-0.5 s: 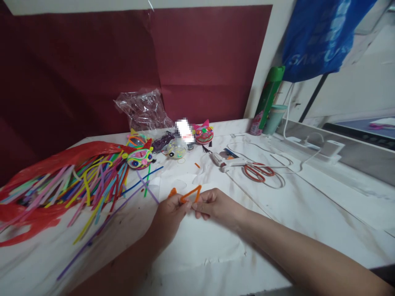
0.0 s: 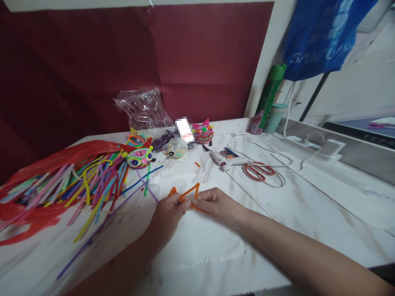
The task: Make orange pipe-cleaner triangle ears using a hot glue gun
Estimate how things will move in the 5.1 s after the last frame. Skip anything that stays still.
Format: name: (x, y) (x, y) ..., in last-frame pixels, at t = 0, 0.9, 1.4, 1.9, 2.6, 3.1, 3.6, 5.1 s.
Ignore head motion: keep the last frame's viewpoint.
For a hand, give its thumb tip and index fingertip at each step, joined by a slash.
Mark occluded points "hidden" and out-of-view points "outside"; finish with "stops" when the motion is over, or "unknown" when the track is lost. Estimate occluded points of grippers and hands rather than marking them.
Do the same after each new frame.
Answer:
long orange pipe cleaner bent into a triangle: (191, 197) (193, 197) (191, 193) (184, 194) (176, 190) (176, 188) (178, 189) (208, 212)
white hot glue gun: (221, 161) (221, 161) (221, 161) (221, 160) (218, 172) (209, 197) (210, 199) (215, 188)
left hand: (188, 202)/(185, 212) (191, 205)/(188, 211) (188, 198)/(186, 203) (183, 197)/(182, 205) (173, 192)/(173, 196) (174, 191)/(174, 194) (176, 192)/(176, 193) (202, 217)/(200, 217)
right hand: (191, 202)/(196, 214) (191, 201)/(196, 208) (190, 196)/(191, 203) (232, 163)/(226, 159) (221, 184)/(214, 185) (213, 207)/(214, 208) (215, 208)/(216, 210) (209, 204)/(209, 201)

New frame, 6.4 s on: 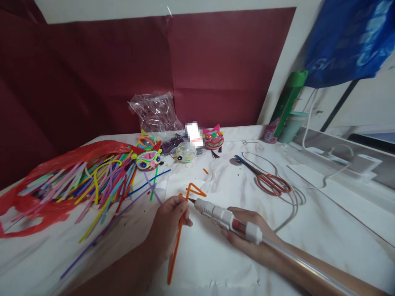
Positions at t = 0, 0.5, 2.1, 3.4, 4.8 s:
long orange pipe cleaner bent into a triangle: (190, 196) (191, 196) (188, 195) (188, 193) (178, 191)
white hot glue gun: (225, 219) (225, 219) hidden (253, 181) (253, 181)
left hand: (189, 203)/(187, 206) (188, 204)/(188, 207) (187, 203)/(185, 205) (183, 201)/(181, 204) (174, 195)/(174, 201)

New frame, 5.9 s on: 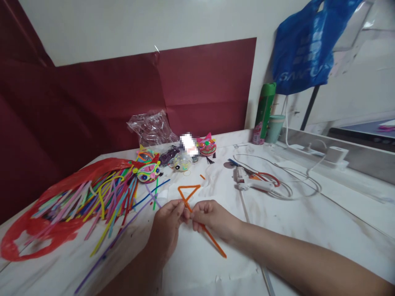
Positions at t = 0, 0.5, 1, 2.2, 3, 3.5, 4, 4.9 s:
long orange pipe cleaner bent into a triangle: (188, 198) (190, 192) (184, 211) (184, 193) (189, 203) (192, 210) (197, 209) (197, 210)
left hand: (185, 204)/(185, 209) (162, 193)/(163, 195) (173, 205)/(179, 209) (180, 203)/(181, 209) (188, 209)/(184, 218) (186, 219)/(186, 225) (190, 226)/(189, 233) (194, 224)/(191, 231)
right hand: (186, 216)/(191, 221) (195, 210)/(200, 215) (201, 216)/(203, 223) (196, 206)/(199, 213) (195, 216)/(191, 218) (195, 217)/(191, 217) (193, 216)/(193, 217) (195, 204)/(197, 209)

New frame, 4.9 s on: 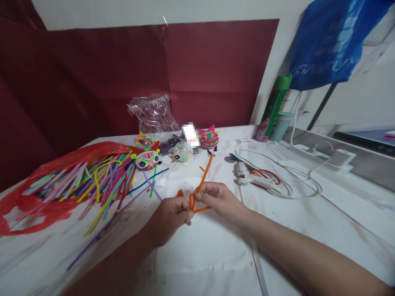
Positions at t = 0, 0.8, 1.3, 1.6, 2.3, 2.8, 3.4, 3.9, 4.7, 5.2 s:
long orange pipe cleaner bent into a triangle: (196, 201) (197, 205) (196, 206) (196, 206) (193, 194) (192, 197) (192, 198) (193, 196) (203, 219) (195, 203)
left hand: (191, 214)/(188, 221) (194, 209)/(192, 221) (193, 207)/(192, 220) (196, 212)/(191, 223) (188, 200)/(189, 210) (187, 198)/(185, 206) (182, 196)/(182, 206) (181, 195)/(183, 198) (195, 213)/(190, 221) (185, 201)/(182, 208)
right hand: (195, 194)/(196, 199) (195, 197)/(200, 197) (194, 198)/(199, 200) (192, 201)/(197, 200) (188, 209)/(194, 213) (192, 210)/(191, 212) (193, 209)/(195, 213) (192, 207)/(198, 211) (202, 198)/(190, 192) (196, 202)/(191, 207)

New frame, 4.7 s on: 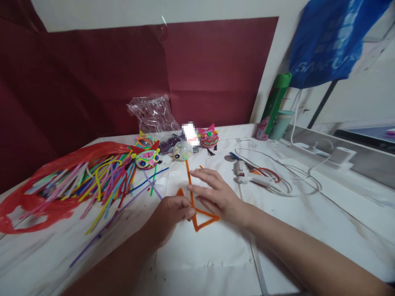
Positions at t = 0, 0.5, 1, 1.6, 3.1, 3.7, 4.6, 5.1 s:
long orange pipe cleaner bent into a triangle: (202, 217) (194, 201) (190, 195) (192, 190) (190, 193) (189, 191) (189, 190) (190, 193)
left hand: (195, 211)/(190, 219) (185, 199)/(182, 206) (181, 193)/(179, 201) (177, 189)/(182, 194) (182, 194)/(181, 202) (190, 199)/(190, 201) (189, 195)/(191, 204) (191, 199)/(197, 205)
right hand: (201, 196)/(190, 190) (195, 200)/(190, 205) (194, 206)/(191, 209) (195, 199)/(201, 207) (191, 203)/(198, 211) (191, 201)/(194, 207) (191, 202)/(193, 202) (193, 208)/(195, 205)

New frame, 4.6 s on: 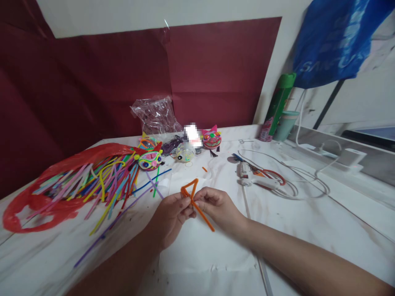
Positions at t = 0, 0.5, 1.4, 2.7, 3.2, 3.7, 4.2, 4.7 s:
long orange pipe cleaner bent into a triangle: (191, 192) (193, 195) (193, 198) (195, 194) (198, 209) (198, 208) (193, 201) (196, 197)
left hand: (192, 197)/(194, 205) (194, 200)/(200, 207) (191, 208)/(193, 214) (186, 197)/(186, 208) (192, 206)/(189, 214) (192, 206)/(188, 214) (185, 198)/(185, 203) (185, 196)/(187, 197)
right hand: (194, 204)/(196, 203) (196, 209)/(198, 207) (197, 206)/(197, 208) (197, 201)/(200, 207) (204, 191)/(197, 188) (202, 202)/(200, 208) (202, 210)/(199, 217) (196, 203)/(199, 215)

